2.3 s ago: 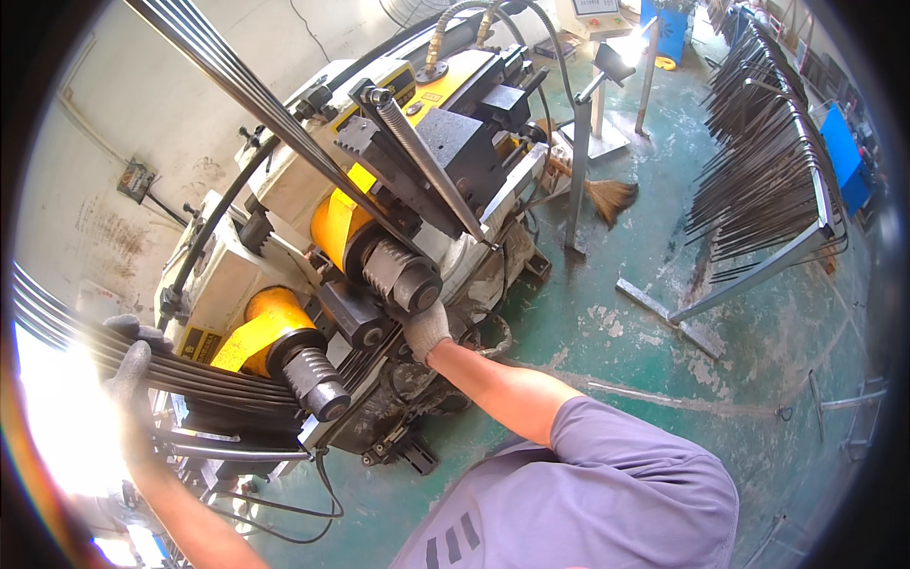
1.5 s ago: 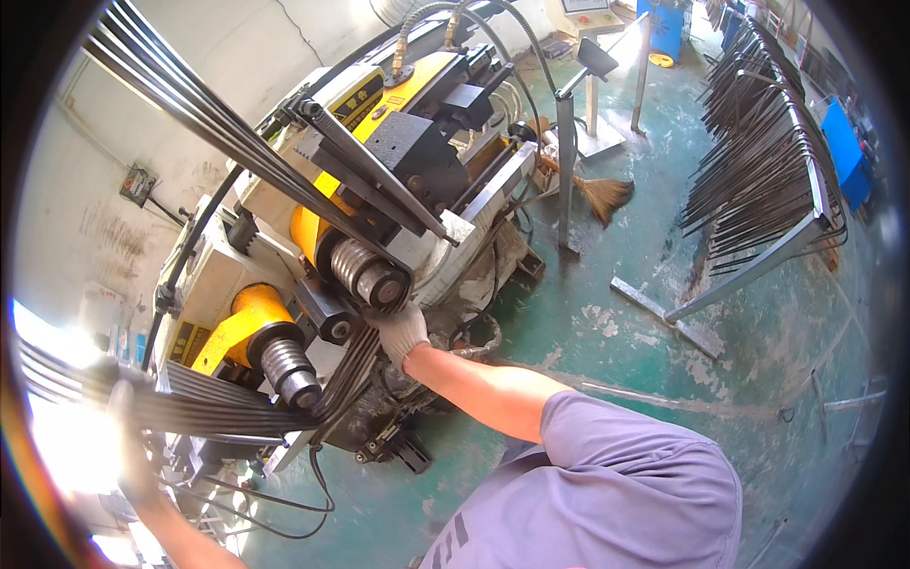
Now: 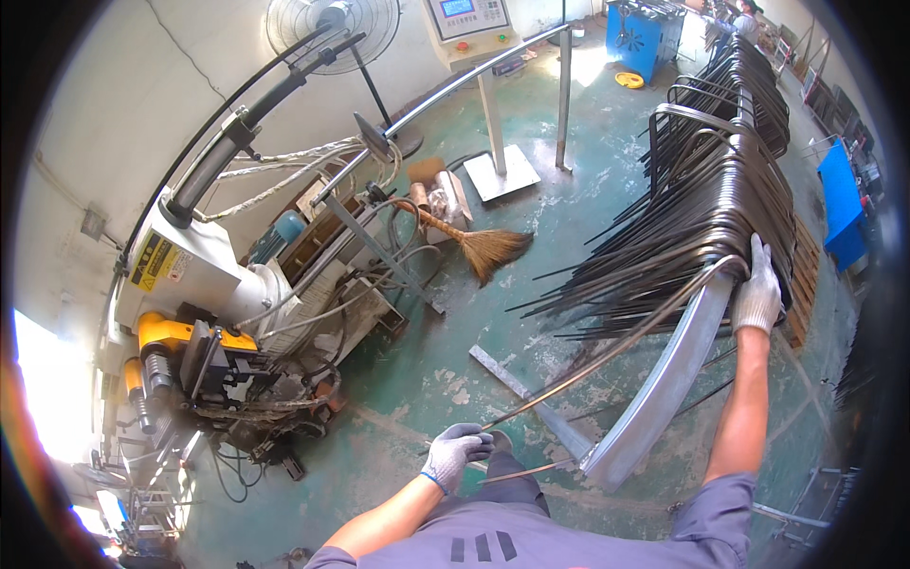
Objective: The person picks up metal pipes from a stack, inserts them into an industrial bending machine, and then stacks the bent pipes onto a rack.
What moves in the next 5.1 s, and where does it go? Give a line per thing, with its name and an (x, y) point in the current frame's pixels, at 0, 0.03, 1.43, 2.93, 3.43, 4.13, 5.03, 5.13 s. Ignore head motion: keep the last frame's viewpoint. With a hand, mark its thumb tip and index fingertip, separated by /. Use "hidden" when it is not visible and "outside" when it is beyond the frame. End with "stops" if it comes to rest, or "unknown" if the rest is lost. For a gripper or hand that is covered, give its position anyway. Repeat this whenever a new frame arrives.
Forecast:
bundle of dark metal pipes: hidden hidden hidden outside outside outside (180, 501) (178, 491)
left hand: (476, 439)/(479, 429) (475, 439)/(477, 429) outside outside outside outside (157, 535)/(155, 528) (154, 524)/(154, 518)
right hand: (755, 274)/(758, 237) (756, 268)/(758, 231) (368, 490)/(370, 480) outside outside (260, 547)/(258, 547) (210, 438)/(213, 435) (206, 422)/(212, 421)

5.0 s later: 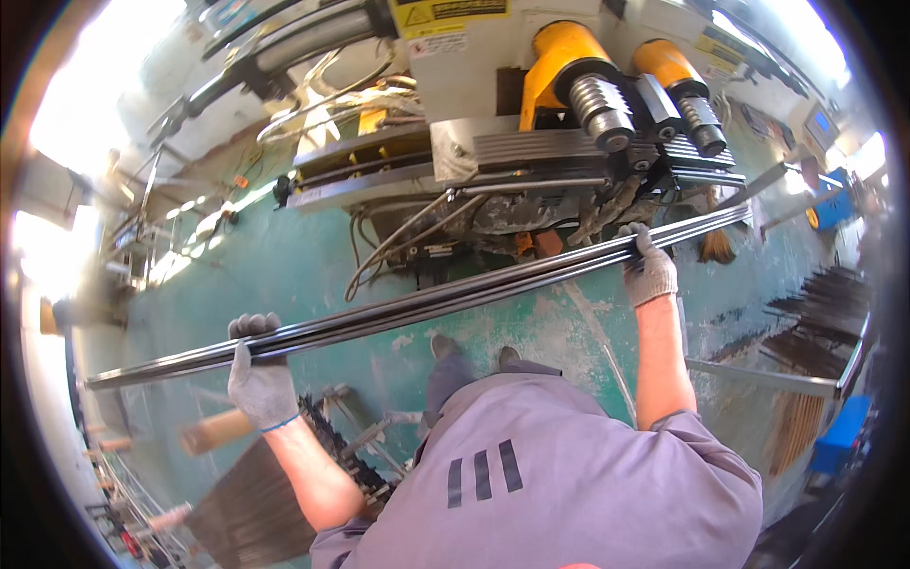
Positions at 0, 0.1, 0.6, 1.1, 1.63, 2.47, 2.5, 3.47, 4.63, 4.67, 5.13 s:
bundle of dark metal pipes: (476, 290) (482, 266) (524, 159) (557, 167) (544, 163) (495, 166) (486, 169) (479, 155) (595, 203) (598, 203) (606, 177)
left hand: (245, 344)/(243, 321) (243, 309)/(245, 293) (330, 182)/(345, 176) (327, 176)/(343, 166) (347, 174)/(359, 167) (265, 215)/(283, 198) (250, 221)/(268, 204) (209, 233)/(222, 223) (408, 216)/(417, 207) (413, 213)/(421, 204) (437, 229)/(441, 221)
right hand: (643, 228)/(639, 226) (657, 208)/(652, 210) (621, 160)/(614, 158) (615, 168)/(609, 163) (642, 185)/(623, 194) (639, 299)/(636, 294) (632, 311)/(629, 305) (587, 321)/(587, 321) (606, 279)/(604, 286) (607, 275)/(605, 282) (604, 311)/(602, 321)

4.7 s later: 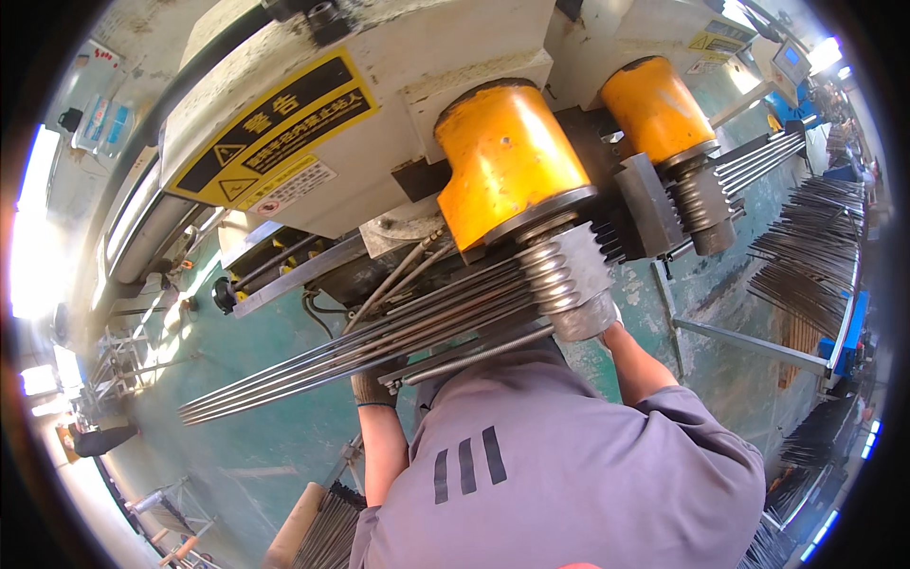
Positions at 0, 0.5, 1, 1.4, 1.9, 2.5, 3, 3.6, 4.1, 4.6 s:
bundle of dark metal pipes: (562, 259) (567, 218) (562, 229) (592, 244) (630, 269) (635, 269) (639, 271) (648, 283) (644, 277) (623, 272)
left hand: (361, 339)/(366, 321) (391, 337)/(393, 325) (313, 356)/(327, 339) (284, 388)/(285, 347) (113, 412)/(116, 355) unknown
right hand: (581, 301)/(580, 307) (584, 349)/(584, 355) (619, 288)/(615, 281) (648, 241)/(637, 228) (660, 211)/(638, 198) (637, 182)/(644, 163) (642, 183)/(638, 166) (641, 181)/(642, 166) (646, 181)/(650, 166) (615, 200)/(614, 179)

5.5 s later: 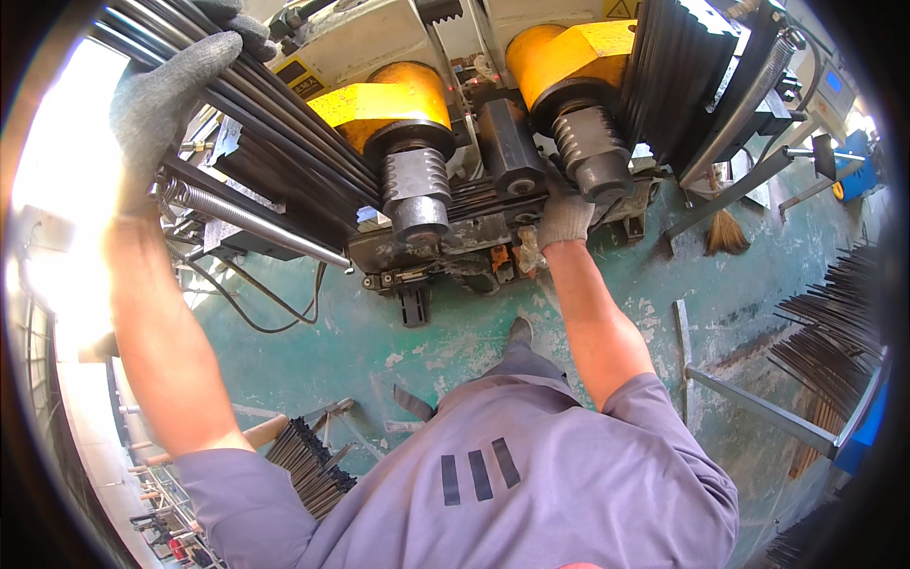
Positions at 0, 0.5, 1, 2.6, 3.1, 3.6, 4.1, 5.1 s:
bundle of dark metal pipes: (481, 198) (492, 211) (726, 426) hidden hidden hidden hidden hidden
bundle of dark metal pipes: hidden hidden hidden hidden hidden hidden (293, 510) (330, 506)
left hand: (231, 39)/(235, 12) (215, 54)/(196, 30) (380, 470)/(367, 415) (407, 530)/(403, 527) outside outside outside (312, 507)/(313, 503)
right hand: (543, 169)/(551, 159) (540, 163)/(542, 154) (730, 365)/(730, 362) (705, 321)/(705, 302) (388, 458)/(372, 441) (322, 493)/(305, 473) (317, 488)/(315, 475) (438, 472)/(437, 471)

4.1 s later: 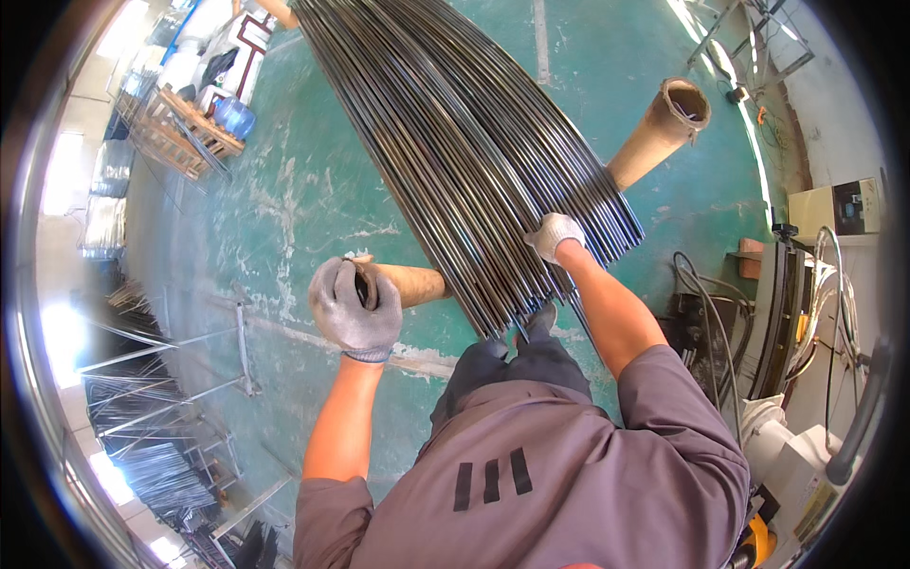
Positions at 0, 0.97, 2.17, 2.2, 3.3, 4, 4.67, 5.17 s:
bundle of dark metal pipes: (466, 149) (531, 317) (705, 538) (707, 538) (731, 508) (729, 519) stops
left hand: (373, 275)/(356, 259) (513, 250)/(520, 252) (797, 444)/(801, 439) (800, 439)/(803, 435) (802, 396)/(800, 405) (796, 423)/(794, 428) (798, 421)/(794, 430) (782, 455)/(779, 456)
right hand: (529, 238)/(546, 231) (589, 512)/(594, 518) outside outside (692, 537)/(693, 534) (697, 547)/(705, 543) (674, 562)/(676, 551) (665, 538)/(664, 530)

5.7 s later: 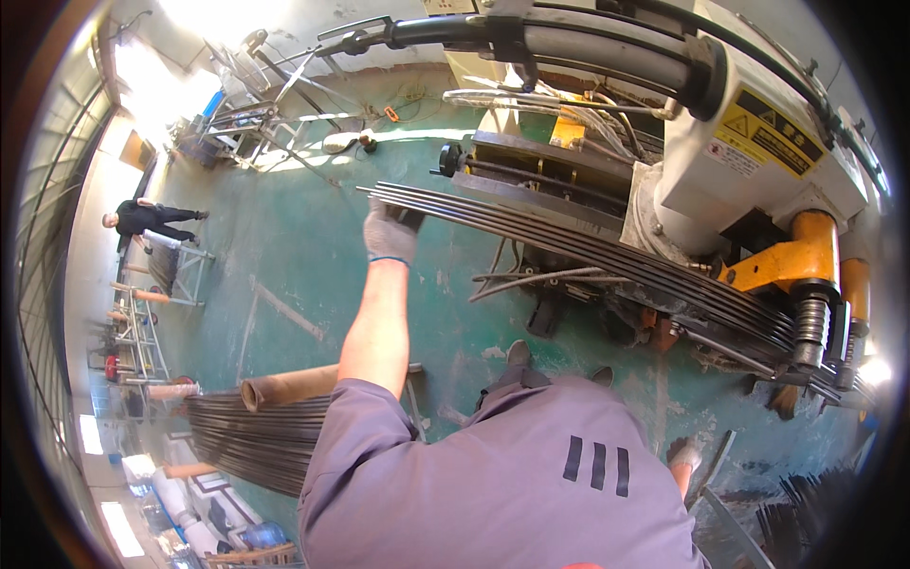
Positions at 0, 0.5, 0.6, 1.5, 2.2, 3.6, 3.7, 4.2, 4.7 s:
bundle of dark metal pipes: (697, 289) (702, 290) (715, 303) (752, 367) (765, 330) (829, 360) stops
left hand: (372, 199)/(396, 191) (365, 186)/(385, 182) (370, 182)/(393, 181) (570, 288)/(562, 274) (613, 295)/(621, 277) unknown
right hand: (681, 457)/(682, 452) (656, 458)/(661, 455) (677, 441)/(672, 439) (706, 396)/(701, 400) (715, 418)/(709, 420) (826, 346)/(823, 333) (825, 342)/(824, 332) (828, 332)/(830, 325) (832, 333)/(832, 325)

